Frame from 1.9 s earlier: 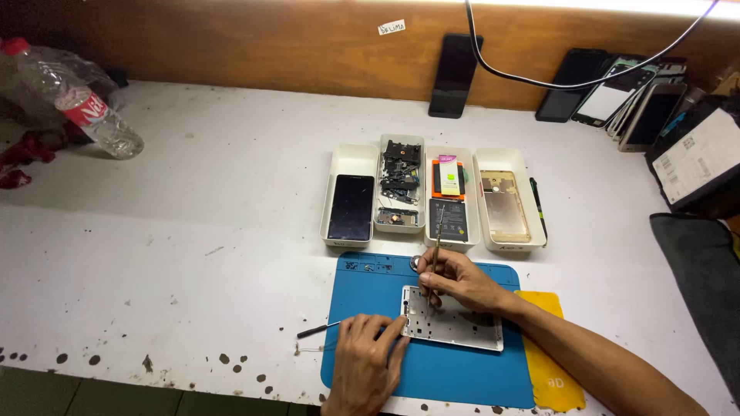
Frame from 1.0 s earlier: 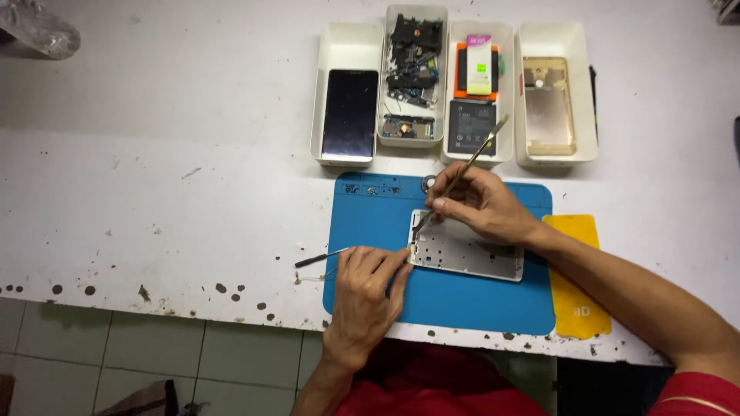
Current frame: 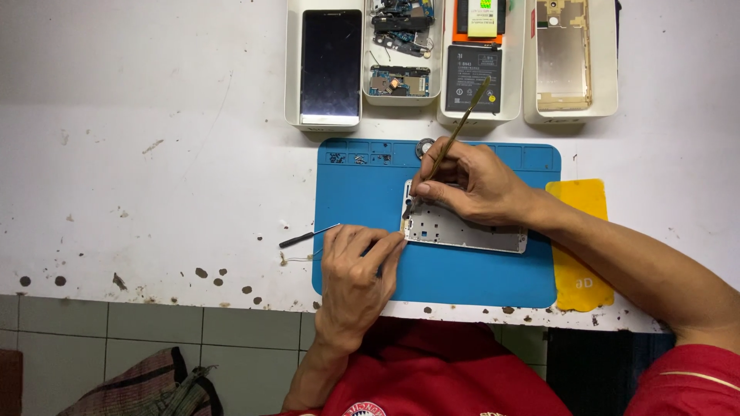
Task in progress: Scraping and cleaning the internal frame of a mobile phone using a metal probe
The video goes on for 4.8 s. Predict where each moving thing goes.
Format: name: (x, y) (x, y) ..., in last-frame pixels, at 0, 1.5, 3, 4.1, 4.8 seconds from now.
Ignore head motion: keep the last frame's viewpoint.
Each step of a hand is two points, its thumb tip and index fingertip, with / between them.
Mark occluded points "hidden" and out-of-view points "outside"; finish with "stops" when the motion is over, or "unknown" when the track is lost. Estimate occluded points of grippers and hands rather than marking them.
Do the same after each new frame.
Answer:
long brass-colored metal probe: (449, 144) (447, 148) (453, 146) (456, 146) (453, 161)
right hand: (416, 190)/(416, 176) (416, 190)/(418, 179) (420, 193)/(424, 181) (424, 194)/(428, 182) (422, 207)/(426, 200)

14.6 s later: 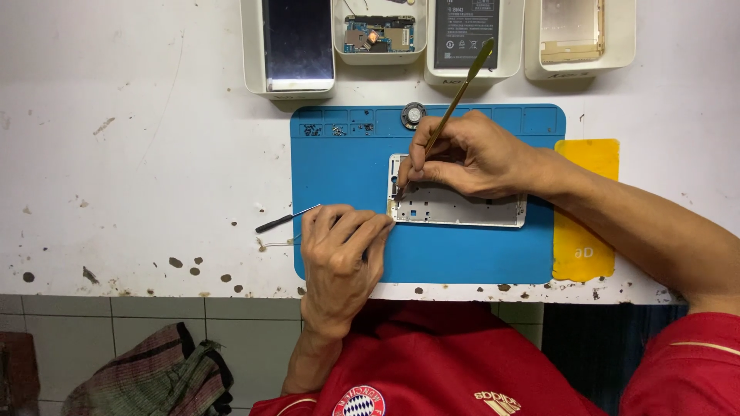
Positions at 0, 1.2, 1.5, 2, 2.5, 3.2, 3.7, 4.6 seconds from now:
long brass-colored metal probe: (445, 118) (445, 121) (446, 117) (446, 124) (445, 127) (447, 99) (461, 106) (438, 119)
left hand: (389, 219)/(391, 221) (388, 219)/(390, 221) (387, 219)/(389, 221) (386, 219)/(390, 223) (386, 220)/(390, 224) (388, 246)/(382, 218) (390, 212)/(395, 197) (391, 221)/(385, 220)
right hand: (406, 178)/(410, 170) (401, 178)/(407, 172) (403, 174)/(410, 168) (402, 178)/(409, 176) (404, 181)/(411, 179) (411, 156)/(411, 146) (411, 155)/(413, 140) (412, 153)/(411, 149)

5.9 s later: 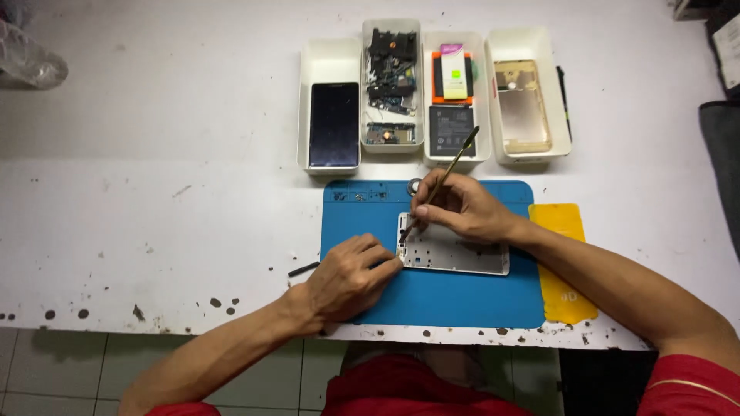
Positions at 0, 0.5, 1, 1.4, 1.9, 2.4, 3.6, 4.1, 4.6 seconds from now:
right hand: (415, 212)/(414, 200) (419, 215)/(419, 193) (413, 225)/(416, 206) stops

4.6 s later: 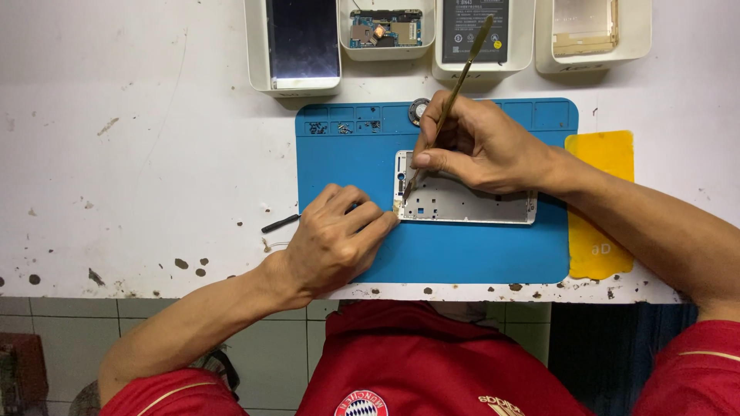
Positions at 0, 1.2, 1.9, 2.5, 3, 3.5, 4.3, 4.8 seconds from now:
right hand: (414, 162)/(422, 144) (411, 173)/(421, 158) (413, 173)/(423, 157) (413, 166)/(423, 151) (411, 170)/(423, 154) stops

